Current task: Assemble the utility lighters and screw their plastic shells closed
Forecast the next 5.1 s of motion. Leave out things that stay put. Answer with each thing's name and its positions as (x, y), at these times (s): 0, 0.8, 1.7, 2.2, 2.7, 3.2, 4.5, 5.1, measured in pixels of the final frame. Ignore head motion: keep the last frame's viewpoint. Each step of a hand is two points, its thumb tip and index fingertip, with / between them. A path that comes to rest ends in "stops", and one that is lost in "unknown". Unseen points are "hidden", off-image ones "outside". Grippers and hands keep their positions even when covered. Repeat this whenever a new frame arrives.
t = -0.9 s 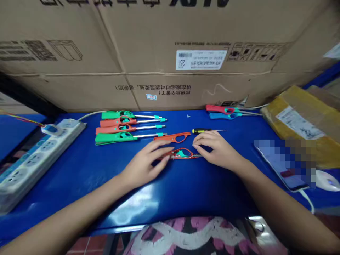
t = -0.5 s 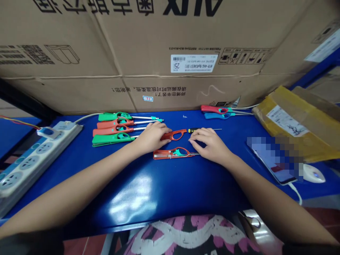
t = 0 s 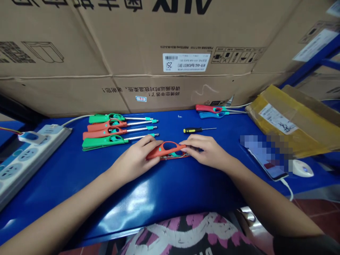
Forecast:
orange plastic shell half: (165, 149) (170, 152) (165, 155) stops
left hand: (160, 155)/(165, 144) (164, 161)/(166, 150) (156, 161)/(161, 153) (156, 163)/(161, 154) (157, 162)/(163, 154) (159, 164)/(163, 156) (162, 162)/(163, 151) (162, 162)/(164, 154)
right hand: (184, 149)/(179, 146) (178, 158)/(172, 145) (173, 159)/(169, 149) (174, 159)/(169, 149) (175, 160)/(170, 149) (176, 161)/(172, 150) (177, 157)/(172, 150) (176, 157)/(171, 155)

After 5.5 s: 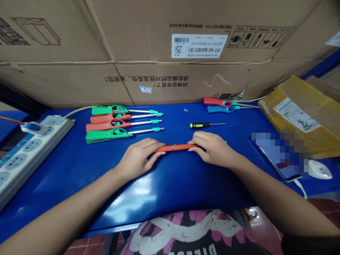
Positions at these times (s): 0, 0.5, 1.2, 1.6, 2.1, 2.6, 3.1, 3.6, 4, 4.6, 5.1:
orange utility lighter body with metal nozzle: (179, 148) (178, 151) (179, 153) (178, 148) (179, 149) (180, 152) (180, 151) (181, 152) (185, 152) (187, 154) (189, 155)
orange plastic shell half: (175, 147) (172, 149) (175, 152) (174, 147) (174, 147) (174, 150) (175, 150) (175, 150) (181, 150) (182, 152) (184, 153)
black and yellow screwdriver: (204, 125) (204, 125) (204, 125) (204, 125) (204, 125) (204, 125) (204, 125) (204, 125) (201, 128) (203, 119) (209, 115)
left hand: (163, 153)/(167, 146) (163, 140)/(170, 148) (172, 159)/(175, 153) (166, 154)/(168, 147) (165, 152)/(167, 148) (172, 153)/(174, 149) (169, 156)/(172, 148) (168, 156)/(173, 145) (169, 156)/(172, 147) (168, 155)/(170, 146) (169, 161)/(173, 151)
right hand: (190, 147)/(190, 147) (182, 157)/(174, 144) (181, 156)/(173, 151) (190, 146)/(183, 146) (187, 149)/(189, 149) (180, 153)/(178, 151) (182, 152)/(184, 151) (181, 149)/(181, 144) (199, 132)/(194, 123) (202, 123)/(202, 117) (212, 117)/(215, 110)

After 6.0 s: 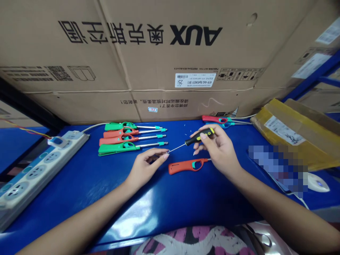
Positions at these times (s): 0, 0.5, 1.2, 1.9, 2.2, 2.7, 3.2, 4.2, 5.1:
orange utility lighter body with metal nozzle: (192, 166) (192, 166) (192, 166) (192, 166) (192, 166) (192, 167) (193, 170) (193, 171) (187, 173)
orange plastic shell half: (188, 165) (188, 165) (188, 165) (188, 165) (188, 165) (188, 166) (189, 170) (189, 171) (184, 172)
black and yellow screwdriver: (193, 140) (195, 144) (194, 147) (193, 148) (192, 149) (196, 151) (194, 158) (199, 160) (195, 164)
tiny silver screw: (168, 152) (168, 159) (167, 161) (168, 163) (169, 163) (174, 167) (177, 172) (177, 171) hidden
left hand: (168, 156)/(168, 151) (169, 161)/(169, 159) (170, 163)/(172, 157) (171, 164)/(173, 159) (172, 165)/(175, 160) (178, 177)/(179, 165) (182, 182)/(181, 169) (179, 173)/(181, 173) (181, 181)/(184, 172)
right hand: (201, 134)/(201, 131) (204, 136)/(204, 134) (202, 138)/(203, 136) (198, 142)/(201, 139) (196, 142)/(198, 141) (199, 145)/(201, 141) (191, 157)/(195, 148) (201, 159)/(204, 152) (190, 172)/(194, 157)

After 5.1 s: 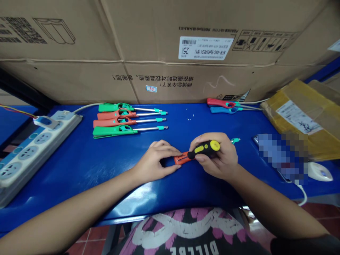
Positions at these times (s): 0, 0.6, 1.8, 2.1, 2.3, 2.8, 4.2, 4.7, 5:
orange utility lighter body with metal nozzle: (187, 159) (187, 159) (190, 158) (183, 159) (183, 159) (188, 158) (193, 156) (199, 153) (189, 159)
orange plastic shell half: (184, 158) (184, 158) (186, 158) (182, 158) (181, 158) (184, 159) (189, 156) (198, 153) (186, 159)
black and yellow screwdriver: (198, 151) (197, 150) (195, 145) (197, 157) (196, 154) (191, 148) (184, 143) (189, 152) (187, 149)
right hand: (191, 159)/(197, 143) (192, 156)/(196, 142) (191, 149)/(189, 130) (192, 169)/(186, 150) (192, 166)/(186, 147) (196, 152)/(183, 132) (185, 151)/(169, 127) (183, 157)/(179, 148) (189, 153)/(172, 145)

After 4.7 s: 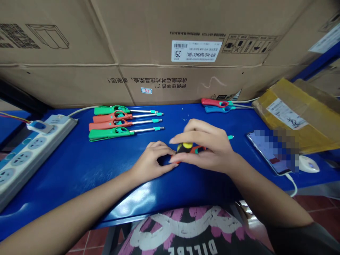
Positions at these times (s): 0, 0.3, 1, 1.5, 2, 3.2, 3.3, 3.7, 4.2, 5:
orange utility lighter body with metal nozzle: (194, 152) (185, 157) (181, 159) (192, 153) (182, 158) (189, 154) (188, 154) (182, 157) (190, 153) (189, 153)
orange plastic shell half: (193, 151) (182, 158) (179, 159) (190, 152) (180, 158) (185, 154) (184, 154) (180, 156) (179, 157) (187, 153)
black and yellow screwdriver: (183, 149) (181, 147) (174, 150) (181, 149) (180, 143) (189, 133) (188, 135) (181, 139) (180, 140) (178, 144)
right hand: (177, 154)/(173, 146) (183, 150)/(166, 143) (180, 153)/(158, 138) (172, 158)/(165, 135) (181, 149)/(167, 130) (188, 143)/(193, 117) (187, 142)/(192, 119) (180, 147)/(179, 128) (177, 151)/(176, 130) (177, 154)/(173, 136)

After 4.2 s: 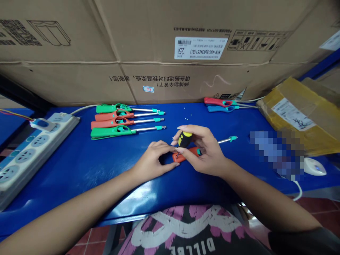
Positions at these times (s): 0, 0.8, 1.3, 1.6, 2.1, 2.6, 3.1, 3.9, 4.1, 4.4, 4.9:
orange utility lighter body with metal nozzle: (192, 153) (192, 153) (192, 153) (182, 158) (184, 156) (184, 156) (186, 154) (186, 153) (178, 153) (171, 154) (159, 143)
orange plastic shell half: (181, 157) (189, 153) (190, 153) (180, 158) (182, 156) (182, 156) (182, 156) (181, 153) (173, 153) (167, 154) (155, 143)
black and yellow screwdriver: (183, 141) (181, 145) (182, 150) (179, 143) (182, 142) (180, 141) (178, 149) (195, 148) (220, 109) (192, 130) (192, 128)
left hand: (178, 163)/(179, 153) (178, 162)/(180, 152) (178, 161)/(179, 153) (178, 163)/(179, 154) (179, 162)/(180, 154) (179, 163)/(179, 155) (179, 162)/(178, 155) (174, 160)/(177, 150) (156, 162)/(167, 147) (173, 163)/(172, 151) (162, 151)/(163, 141)
right hand: (179, 152)/(179, 130) (179, 155)/(176, 136) (175, 153)/(172, 145) (180, 150)/(163, 145) (180, 147)/(173, 135) (182, 149)/(171, 136) (183, 150)/(170, 145) (200, 154)/(201, 141) (231, 110)/(241, 85) (202, 130)/(196, 128) (208, 133)/(202, 132)

